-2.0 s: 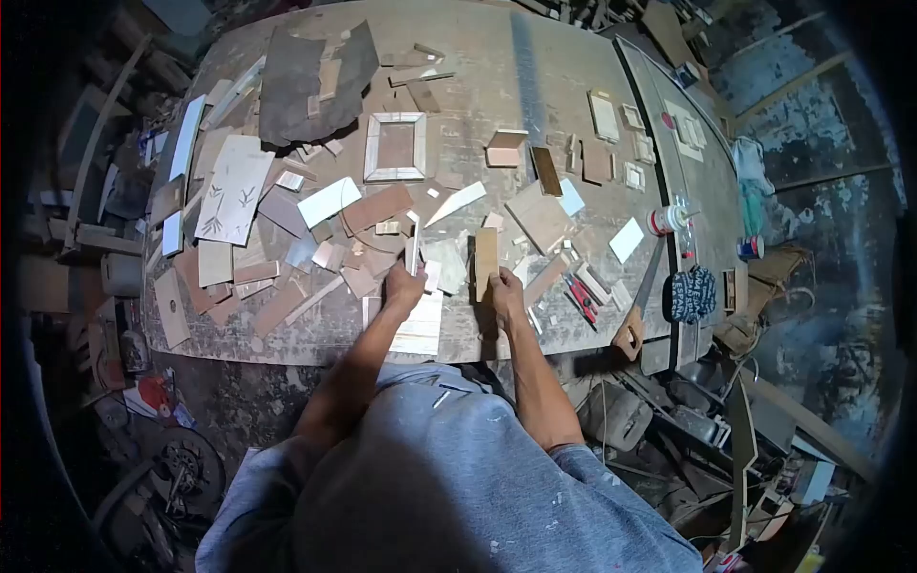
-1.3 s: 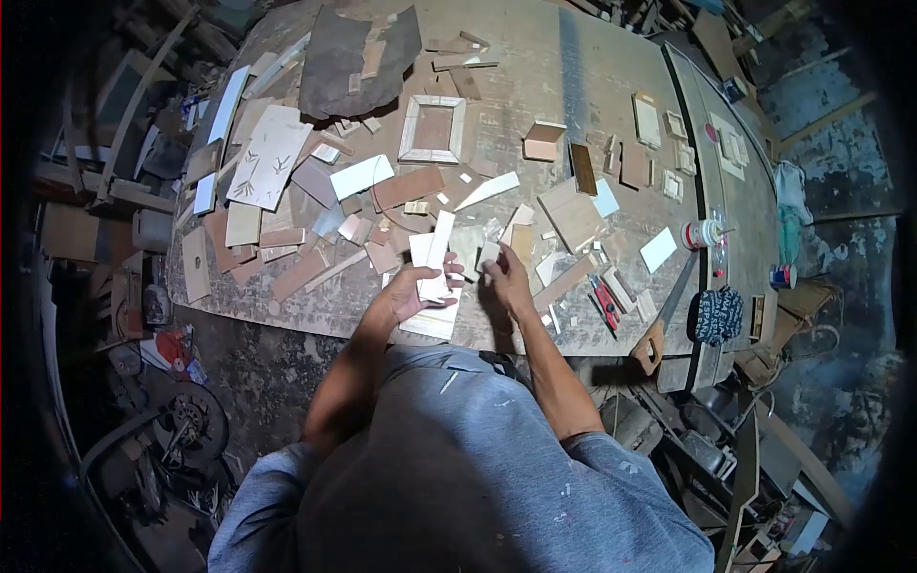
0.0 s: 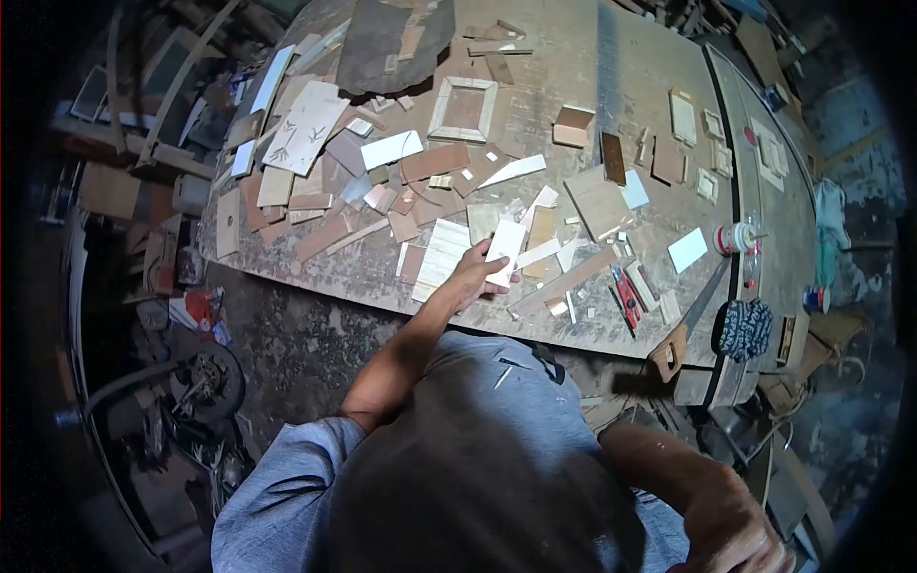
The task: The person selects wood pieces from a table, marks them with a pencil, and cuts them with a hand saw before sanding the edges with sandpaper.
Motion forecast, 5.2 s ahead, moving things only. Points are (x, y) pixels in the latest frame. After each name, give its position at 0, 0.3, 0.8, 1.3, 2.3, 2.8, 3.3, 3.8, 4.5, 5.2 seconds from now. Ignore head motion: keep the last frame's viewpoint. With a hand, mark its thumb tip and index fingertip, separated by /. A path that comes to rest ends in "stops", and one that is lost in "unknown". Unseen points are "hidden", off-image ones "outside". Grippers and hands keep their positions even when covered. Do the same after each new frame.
long white wood strip: (537, 254) (537, 254) (537, 254) (537, 254) (521, 256) (554, 279) (565, 298) (560, 332) (594, 276) (619, 140)
white rectangular wood piece: (504, 252) (510, 263) (548, 252) (576, 285) (559, 272) stops
left hand: (509, 258)/(508, 245) (512, 266)/(511, 255) (543, 260)/(540, 244) (574, 310)/(570, 279) (514, 276)/(513, 269) (524, 296)/(528, 292) (525, 304)/(530, 302) (547, 321)/(545, 324) (587, 271)/(585, 273) (449, 242)/(429, 228)

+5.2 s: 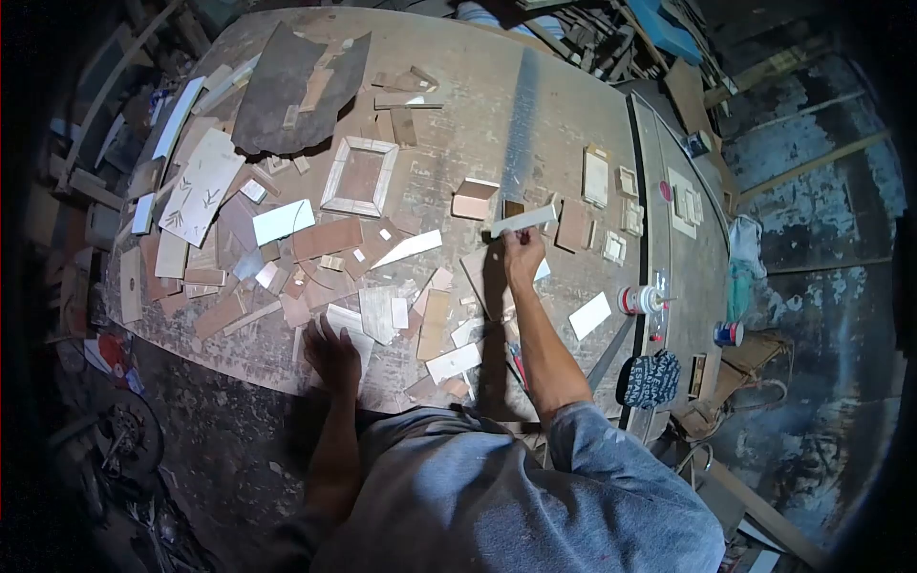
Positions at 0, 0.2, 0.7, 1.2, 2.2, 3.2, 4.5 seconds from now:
long white wood strip: (523, 219) (512, 198) (506, 195) (503, 194) (506, 196) outside (514, 352)
right hand: (508, 229)/(511, 231) (501, 207)/(505, 205) (496, 205)/(499, 201) (493, 204)/(497, 201) (494, 207)/(498, 204) outside (487, 380)/(490, 363)

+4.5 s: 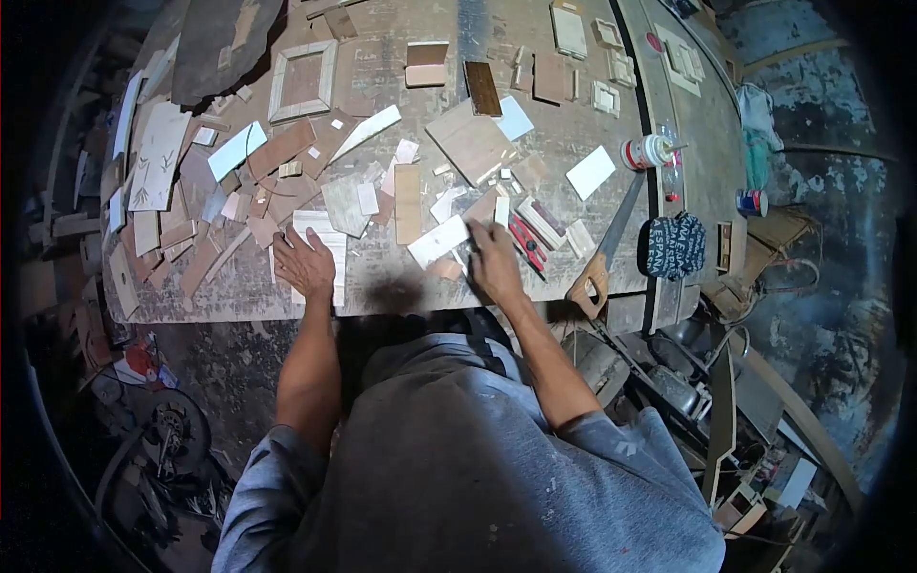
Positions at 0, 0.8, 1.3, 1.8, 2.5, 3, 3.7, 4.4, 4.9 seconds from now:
long white wood strip: (502, 215) (498, 237) (498, 237) (498, 237) (498, 237) (498, 237) (504, 232) (495, 239) (510, 241)
white rectangular wood piece: (437, 241) (468, 284) (427, 294) stops
thin pale pencil-like stick: hidden hidden (458, 247) (451, 245) (413, 280) (458, 298) hidden hidden hidden
left hand: (310, 231)/(288, 226) (407, 286)/(402, 260) (351, 278)/(337, 261) (377, 286)/(374, 276) (401, 303)/(413, 293) (423, 320)/(424, 320) (417, 305)/(422, 280) (496, 227)/(493, 218) (509, 230)/(505, 222)
right hand: (476, 253)/(475, 232) (489, 296)/(488, 295) (465, 260)/(470, 258) (457, 241)/(454, 243) (417, 273)/(418, 272) (463, 297)/(459, 297) (495, 258)/(508, 251) (528, 229)/(532, 204) (525, 252)/(526, 233)

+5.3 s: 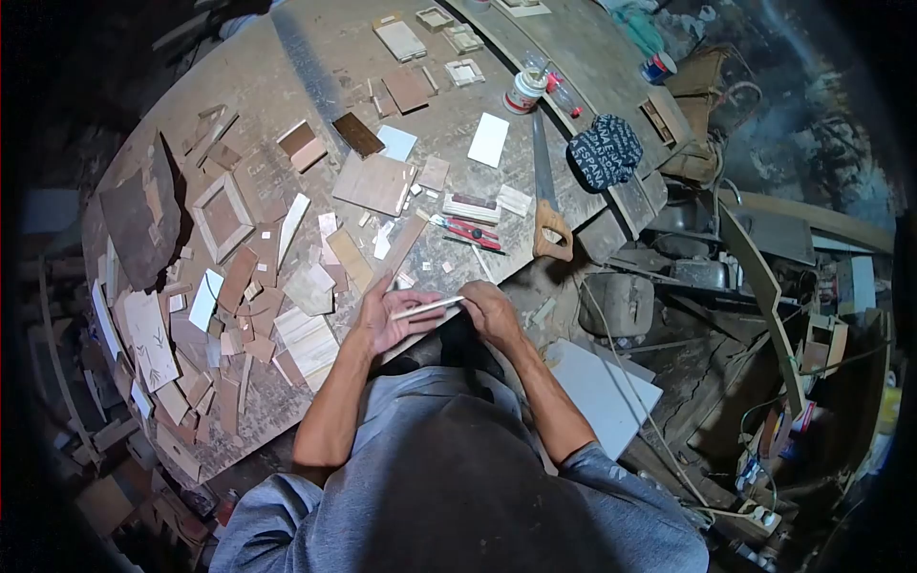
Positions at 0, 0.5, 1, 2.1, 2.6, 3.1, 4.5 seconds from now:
long white wood strip: (426, 307) (395, 264) (420, 239) (375, 339) (413, 310) (467, 309) (417, 233)
sanding block with reddish sandpaper: (471, 208) (465, 207) (449, 261) (419, 342) (453, 315) (490, 252) (444, 287)
left hand: (396, 276)/(431, 290) (402, 270)/(403, 268) (448, 254)/(445, 259) (399, 366)/(405, 372) (428, 329)/(443, 334) (452, 303)/(467, 320) (402, 284)/(438, 264)
right hand: (468, 302)/(463, 295) (485, 209)/(478, 191) (458, 271)/(463, 256) (424, 384)/(423, 357) (453, 360)/(455, 327) (514, 303)/(510, 265) (442, 334)/(451, 291)

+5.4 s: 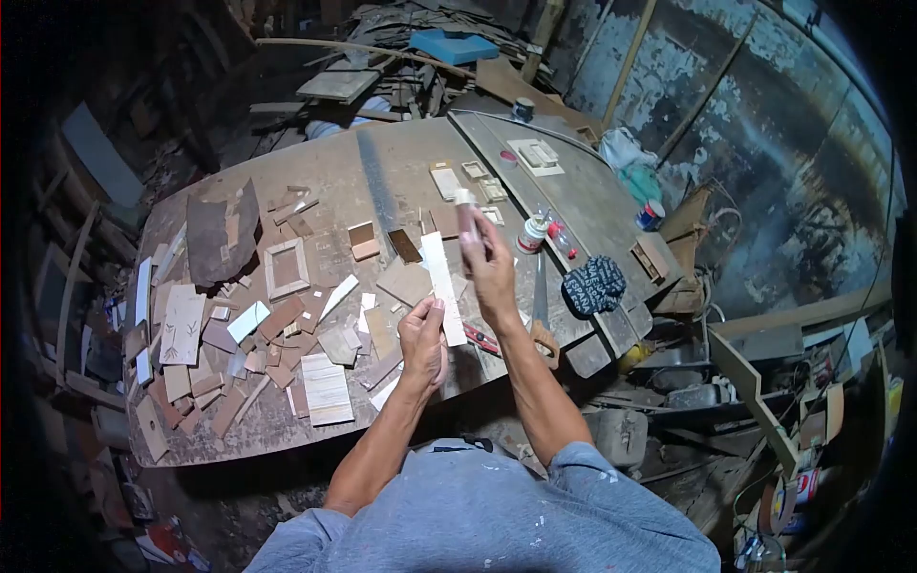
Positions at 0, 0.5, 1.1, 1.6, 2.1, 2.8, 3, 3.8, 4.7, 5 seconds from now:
long white wood strip: (443, 288) (431, 283) (448, 280) (440, 317) (448, 283) (446, 298) (404, 266) (413, 267) (410, 288) (403, 287)
sanding block with reddish sandpaper: (468, 222) (449, 293) (461, 296) (458, 260) (463, 270) (456, 235) (430, 319) (460, 316) (461, 286) (452, 286)
left hand: (441, 301)/(449, 295) (433, 287)/(446, 294) (446, 291)/(457, 288) (437, 296)/(438, 276) (443, 281)/(444, 267) (442, 288)/(439, 268) (400, 263)/(400, 246) (423, 279)/(411, 266) (425, 295)/(417, 284) (420, 295)/(411, 285)
right hand: (462, 239)/(472, 213) (452, 315)/(457, 286) (458, 317)/(470, 285) (467, 299)/(463, 264) (465, 298)/(472, 269) (458, 259)/(464, 234) (433, 344)/(437, 311) (448, 348)/(455, 312) (454, 323)/(458, 286) (447, 322)/(446, 288)

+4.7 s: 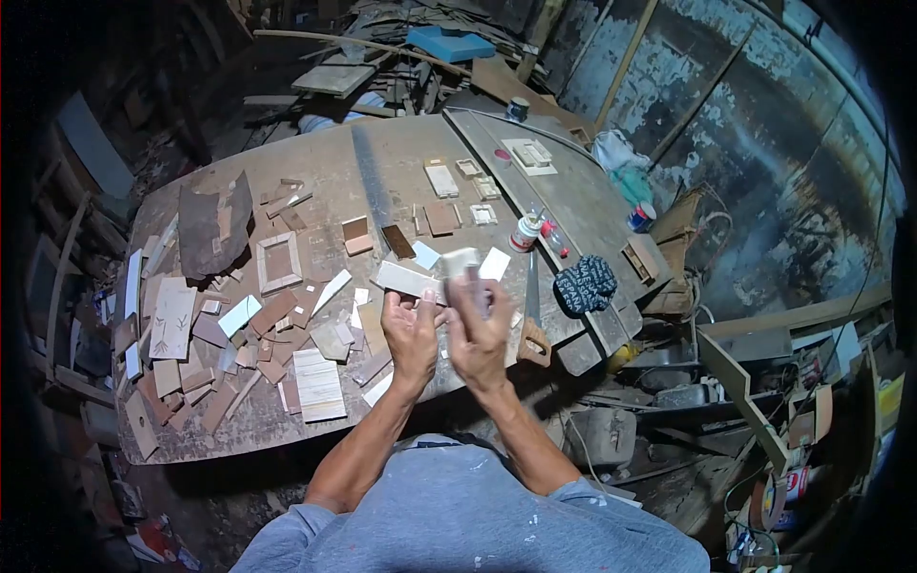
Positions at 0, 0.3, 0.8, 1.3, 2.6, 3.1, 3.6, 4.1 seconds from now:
long white wood strip: (411, 282) (404, 281) (430, 302) hidden (393, 305) (415, 349) (404, 330) (364, 298)
sanding block with reddish sandpaper: (463, 281) (454, 280) (489, 274) (426, 269) (420, 297) (390, 255) (412, 266) (722, 427)
left hand: (426, 289)/(419, 278) (421, 289)/(412, 279) (436, 303)/(436, 286) (411, 310)/(425, 299) (387, 301)/(402, 301) (391, 311)/(404, 315) (384, 279)/(398, 288) (334, 256)/(355, 254)
right hand: (455, 317)/(461, 281) (448, 316)/(449, 283) (475, 300)/(490, 265) (436, 316)/(434, 284) (425, 328)/(420, 295) (400, 292)/(400, 257) (412, 291)/(414, 259) (609, 354)/(599, 304)

